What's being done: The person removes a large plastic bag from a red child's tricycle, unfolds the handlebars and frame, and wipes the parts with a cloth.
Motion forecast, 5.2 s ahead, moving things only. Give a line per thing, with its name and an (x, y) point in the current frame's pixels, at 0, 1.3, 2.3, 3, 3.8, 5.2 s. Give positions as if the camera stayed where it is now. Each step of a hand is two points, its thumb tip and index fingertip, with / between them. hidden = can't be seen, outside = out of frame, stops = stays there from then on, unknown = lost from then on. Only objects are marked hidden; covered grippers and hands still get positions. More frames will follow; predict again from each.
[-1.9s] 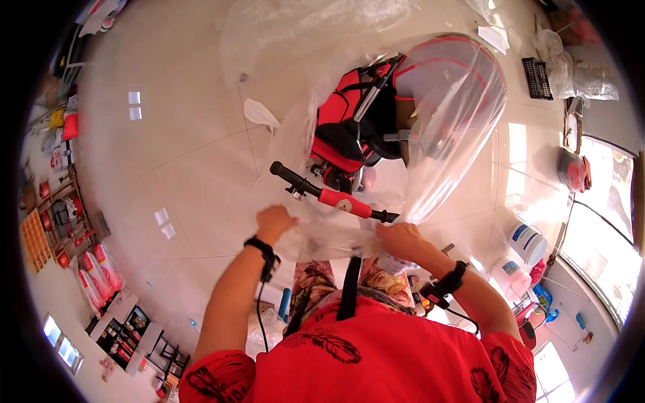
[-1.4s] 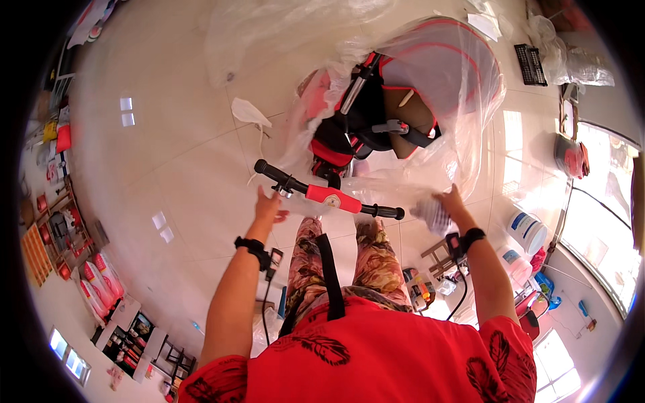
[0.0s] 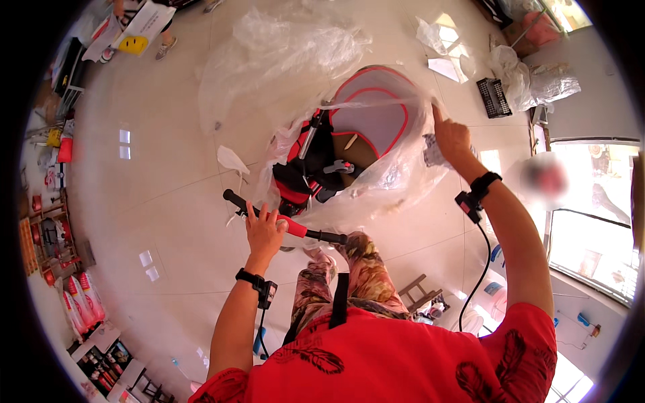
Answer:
large clear plastic bag: (398, 181) (405, 168) (376, 196) (344, 216) stops
checked cloth: (433, 150) (426, 98) hidden hidden hidden (415, 75)
left hand: (284, 224)/(276, 211) (452, 157)/(441, 156) (429, 172)/(420, 174) (394, 185)/(383, 191) (384, 179)/(383, 186) (350, 143)/(349, 144)
right hand: (443, 129)/(438, 102) (396, 85)/(398, 79) (412, 94)/(414, 95) (404, 79)/(406, 80) (388, 69)/(391, 70) (390, 85)/(367, 69)

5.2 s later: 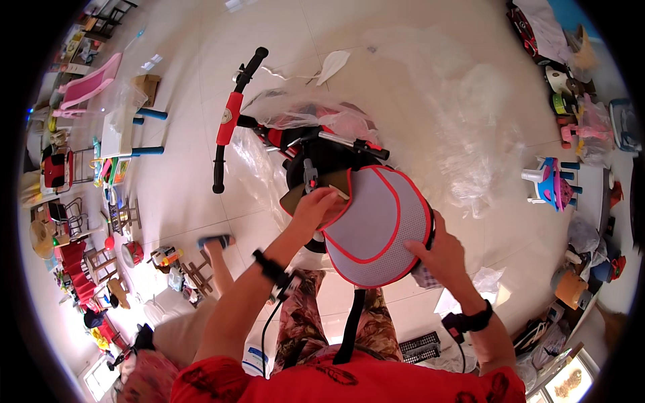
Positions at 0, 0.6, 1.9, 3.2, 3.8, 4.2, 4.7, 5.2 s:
large clear plastic bag: (262, 171) (262, 171) (262, 171) (262, 171) (262, 171) (223, 133) (240, 100) (209, 110)
checked cloth: (427, 276) (418, 280) (429, 276) (445, 252) (225, 239) (239, 254) (223, 249) (233, 253)
metal push handle with red and black pouch: (302, 136) (297, 144) (250, 169) (222, 182) (234, 181) (250, 177) stops
left hand: (334, 194)/(336, 192) (345, 144)/(346, 147) (243, 240)/(247, 236) (202, 269)/(201, 269) (214, 271)/(219, 274) (223, 182)/(227, 182) (234, 118)/(236, 94) (233, 140)/(243, 122)
right hand: (412, 243)/(435, 211) (413, 240)/(439, 214) (420, 229)/(441, 207) (387, 254)/(408, 236) (226, 241)/(242, 239) (242, 253)/(258, 250) (224, 259)/(240, 257) (233, 269)/(249, 262)

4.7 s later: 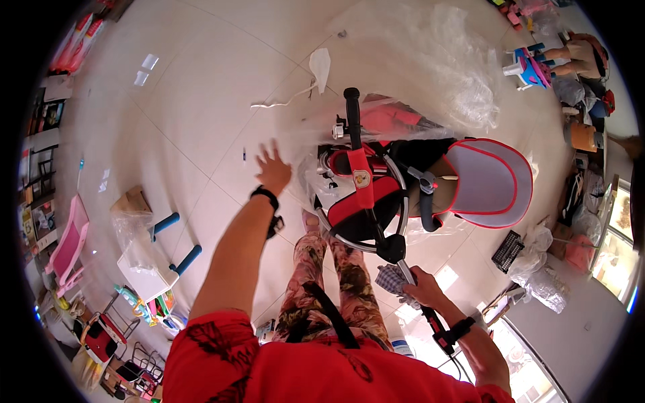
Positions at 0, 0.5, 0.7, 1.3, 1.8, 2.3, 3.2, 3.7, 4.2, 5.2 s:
large clear plastic bag: (312, 146) (347, 209) stops
checked cloth: (393, 281) (408, 276) (413, 273) (407, 283) (399, 279) (412, 280) (407, 292) (414, 299) (418, 295) (430, 312)
metal push handle with red and black pouch: (363, 210) (365, 206) (367, 210) (363, 214) (356, 215) (360, 215) (373, 227) (376, 226) (382, 232) (397, 246)
left hand: (291, 167)/(276, 142) (310, 188)/(303, 166) (285, 200)/(286, 188) (301, 199)/(297, 205) (287, 195)/(282, 197) (289, 204)/(287, 208) (357, 264)/(366, 246) (356, 286)/(367, 263) (363, 275)/(370, 254) (377, 285)/(381, 259)
right hand: (405, 287)/(409, 275) (421, 286)/(423, 272) (425, 283)/(427, 271) (421, 292)/(421, 280) (411, 288)/(410, 277) (422, 290)/(423, 278) (413, 299)/(416, 291) (423, 308)/(427, 299) (428, 306)/(431, 297) (440, 325)/(443, 312)

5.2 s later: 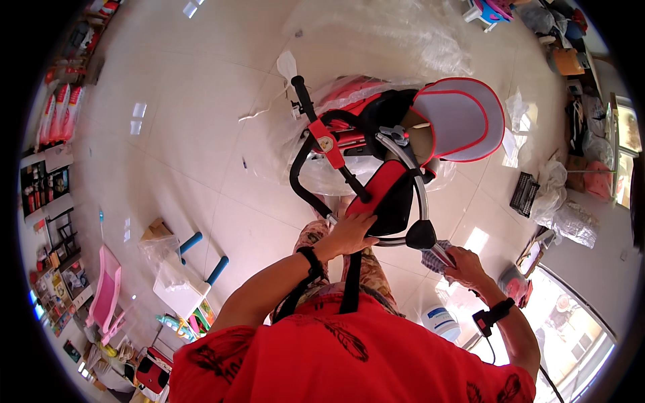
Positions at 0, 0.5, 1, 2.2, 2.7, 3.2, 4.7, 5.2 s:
checked cloth: (435, 258) (451, 262) (429, 266) (386, 242) (388, 261) (388, 217) (324, 309) (331, 308)
metal push handle with red and black pouch: (385, 199) (393, 205) (368, 189) (259, 248) (270, 301) (242, 312) (247, 275) (256, 262)
left hand: (376, 240)/(375, 216) (373, 242)/(365, 214) (349, 204)/(335, 186) (224, 236)/(206, 193) (235, 322)/(223, 325) (232, 346)/(224, 353) (254, 289)/(251, 288) (257, 281)/(256, 279)
right hand: (448, 269)/(450, 256) (464, 277)/(465, 262) (447, 276)/(447, 258) (380, 277)/(376, 265) (377, 296)/(364, 282) (402, 207)/(404, 199) (321, 305)/(323, 301) (326, 307)/(330, 302)

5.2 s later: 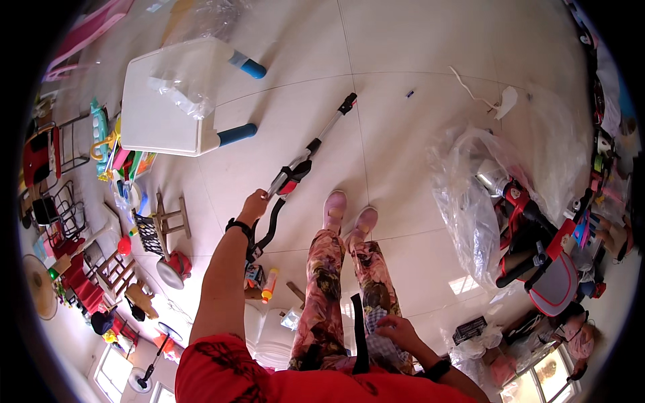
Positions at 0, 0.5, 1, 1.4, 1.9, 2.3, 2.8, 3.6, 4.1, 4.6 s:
checked cloth: (381, 334) (386, 336) (384, 337) (376, 336) (435, 318) (479, 311) (504, 281) (528, 278) (534, 303) (535, 305)
metal push handle with red and black pouch: (290, 178) (279, 167) (272, 160) (283, 160) stops
red canopy with black padded guard bar: (534, 260) (534, 260) (534, 260) (534, 260) (534, 260) (534, 260) (538, 256) (557, 250) (566, 276) (550, 266)
left hand: (266, 199)/(266, 195) (246, 186)/(238, 168) (267, 222)/(262, 216) (292, 264)/(293, 261) (294, 214)/(292, 209) (484, 252)/(477, 239) (550, 262)/(559, 252) (541, 259)/(548, 248) (544, 257)/(547, 248) (545, 213)/(541, 209)
right hand: (378, 331)/(379, 325) (380, 328)/(381, 322) (378, 325)/(378, 320) (371, 337)/(375, 320) (441, 320)/(451, 301) (487, 306)/(494, 296) (510, 274)/(519, 269) (537, 268)/(536, 259) (543, 291)/(546, 277) (543, 294)/(540, 280)

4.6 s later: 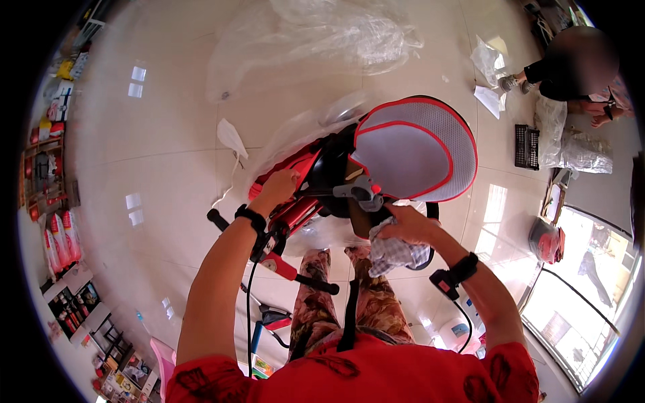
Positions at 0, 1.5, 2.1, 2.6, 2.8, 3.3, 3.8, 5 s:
checked cloth: (395, 250) (422, 246) (452, 252) (462, 246) (474, 260) (455, 318) (398, 322) (373, 334)
red canopy with black padded guard bar: (358, 191) (334, 192) (330, 184) (356, 151) (382, 139) (344, 189) (128, 361) outside
grey seat cushion with red trim: (411, 153) (413, 158) (414, 163) (426, 167) (437, 166) (432, 211) outside (401, 309)
left hand: (296, 180)/(296, 175) (318, 168)/(316, 172) (302, 162)/(305, 164) (299, 141)/(297, 147) (303, 163)/(296, 176) (304, 314)/(303, 307) outside outside
right hand: (383, 235)/(382, 205) (427, 235)/(416, 240) (460, 238)/(446, 234) (475, 235)/(459, 221) (487, 257)/(473, 236) (465, 320)/(457, 293) (405, 328)/(391, 296) (366, 333)/(363, 315)

